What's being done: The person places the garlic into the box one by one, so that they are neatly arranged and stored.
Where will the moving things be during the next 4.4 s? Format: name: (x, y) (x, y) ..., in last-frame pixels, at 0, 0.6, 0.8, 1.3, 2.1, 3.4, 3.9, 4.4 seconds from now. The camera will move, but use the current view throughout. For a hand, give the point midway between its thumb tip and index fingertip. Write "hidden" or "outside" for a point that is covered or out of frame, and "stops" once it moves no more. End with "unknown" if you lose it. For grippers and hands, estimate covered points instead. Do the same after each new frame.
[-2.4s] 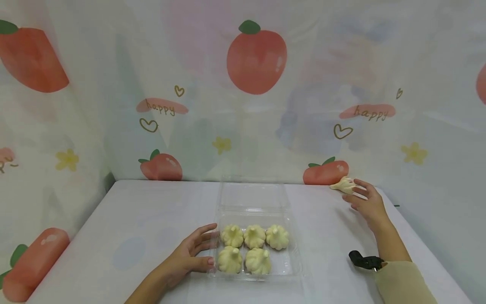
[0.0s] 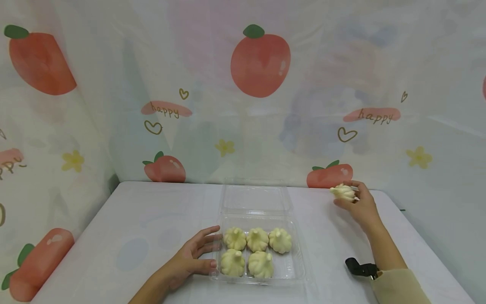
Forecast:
white garlic bulb: (344, 193) (334, 199) (329, 199) (315, 207) (300, 219) (289, 240) (287, 247) (286, 256)
right hand: (347, 190) (335, 196) (330, 198) (315, 204) (302, 221) (290, 241) (288, 249) (288, 258)

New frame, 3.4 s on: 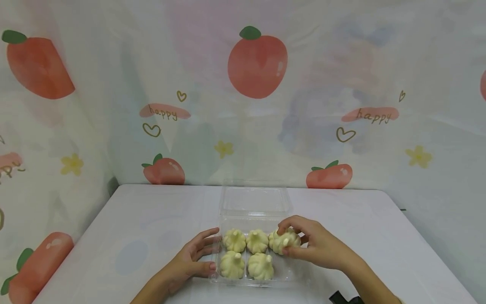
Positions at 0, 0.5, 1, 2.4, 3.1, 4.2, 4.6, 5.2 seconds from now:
white garlic bulb: (289, 241) (286, 248) (286, 257) (283, 267) stops
right hand: (289, 242) (288, 250) (287, 259) (286, 258) (300, 220) (301, 198) (297, 199) (298, 195)

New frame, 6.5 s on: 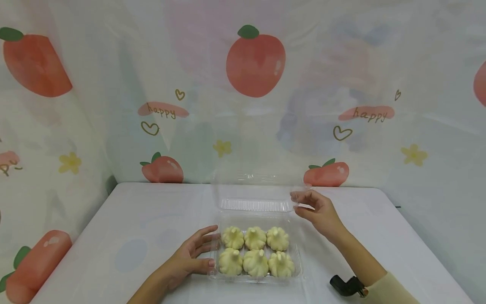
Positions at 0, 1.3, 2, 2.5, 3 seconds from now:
left hand: (225, 241) (221, 232) (226, 277) (228, 278) unknown
right hand: (305, 206) (309, 237) (311, 242) (316, 252) unknown

